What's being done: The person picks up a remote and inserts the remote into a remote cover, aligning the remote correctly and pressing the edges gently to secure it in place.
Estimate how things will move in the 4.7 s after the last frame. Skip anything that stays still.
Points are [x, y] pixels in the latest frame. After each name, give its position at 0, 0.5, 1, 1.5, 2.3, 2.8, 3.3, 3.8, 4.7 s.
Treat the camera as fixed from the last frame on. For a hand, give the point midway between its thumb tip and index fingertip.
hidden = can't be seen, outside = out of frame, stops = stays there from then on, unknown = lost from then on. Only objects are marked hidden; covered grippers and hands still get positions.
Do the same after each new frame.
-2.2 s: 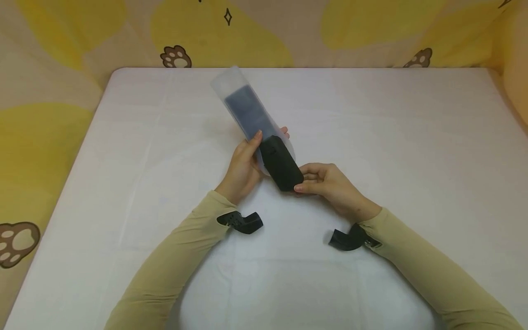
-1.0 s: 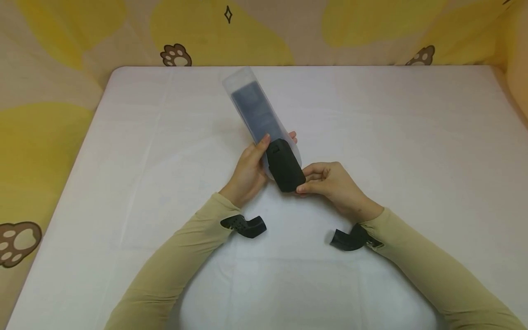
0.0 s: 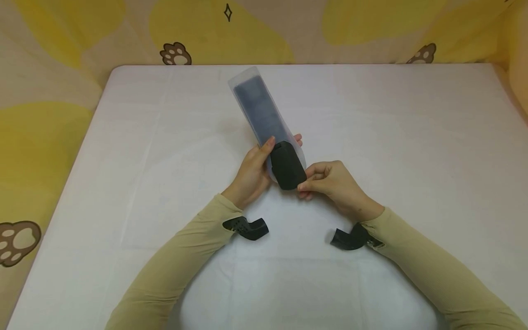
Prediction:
translucent silicone remote cover: [267, 127] [268, 128] [269, 129] [271, 129] [269, 130] [268, 132] [274, 138] stops
left hand: [281, 137] [282, 138] [283, 139] [287, 143] [287, 145] [284, 146] [284, 152] stops
right hand: [296, 186] [297, 185] [297, 186] [299, 185] [296, 184] [310, 166] [306, 167] stops

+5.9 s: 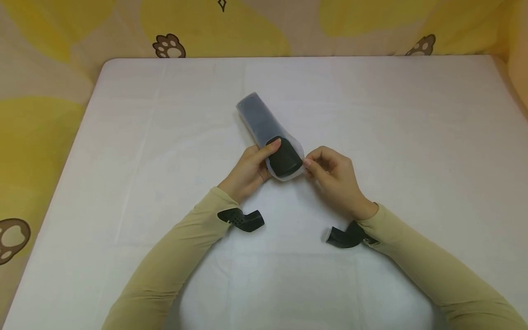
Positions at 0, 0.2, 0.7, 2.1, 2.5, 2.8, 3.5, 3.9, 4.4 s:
black remote control: [270, 136] [269, 136] [267, 131] [262, 131] [264, 131] [266, 132] [268, 133] [263, 124] [281, 136]
translucent silicone remote cover: [270, 137] [269, 137] [267, 132] [263, 132] [264, 132] [266, 133] [268, 135] [263, 125] [281, 136]
left hand: [278, 143] [278, 143] [281, 142] [272, 138] [274, 139] [276, 139] [276, 139] [276, 138] [290, 156]
right hand: [302, 165] [303, 164] [304, 164] [297, 164] [296, 169] [298, 171] [299, 175] [296, 170] [298, 155]

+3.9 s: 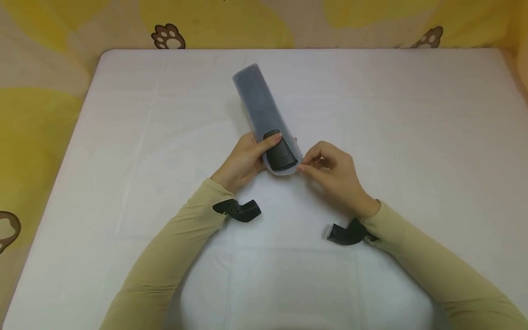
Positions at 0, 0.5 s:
black remote control: [266, 119] [284, 132]
translucent silicone remote cover: [266, 120] [284, 132]
left hand: [279, 134] [293, 152]
right hand: [299, 166] [301, 152]

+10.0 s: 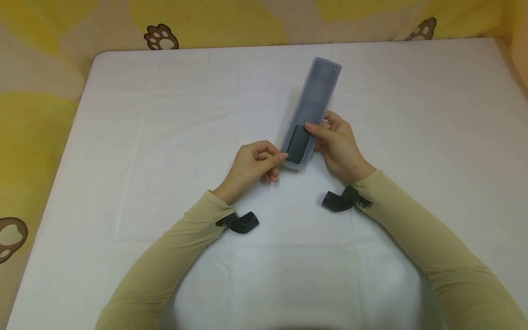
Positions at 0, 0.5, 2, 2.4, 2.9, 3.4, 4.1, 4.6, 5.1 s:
black remote control: [312, 113] [303, 119] [295, 124] [290, 123] [290, 123] [287, 125] [289, 122] [286, 126] [288, 127]
translucent silicone remote cover: [312, 114] [303, 120] [295, 124] [290, 123] [290, 123] [287, 125] [289, 122] [286, 126] [288, 127]
left hand: [280, 160] [280, 149] [284, 152] [284, 152] [287, 149] [287, 158] [282, 153] [279, 150] [277, 149]
right hand: [305, 119] [300, 125] [298, 129] [295, 132] stops

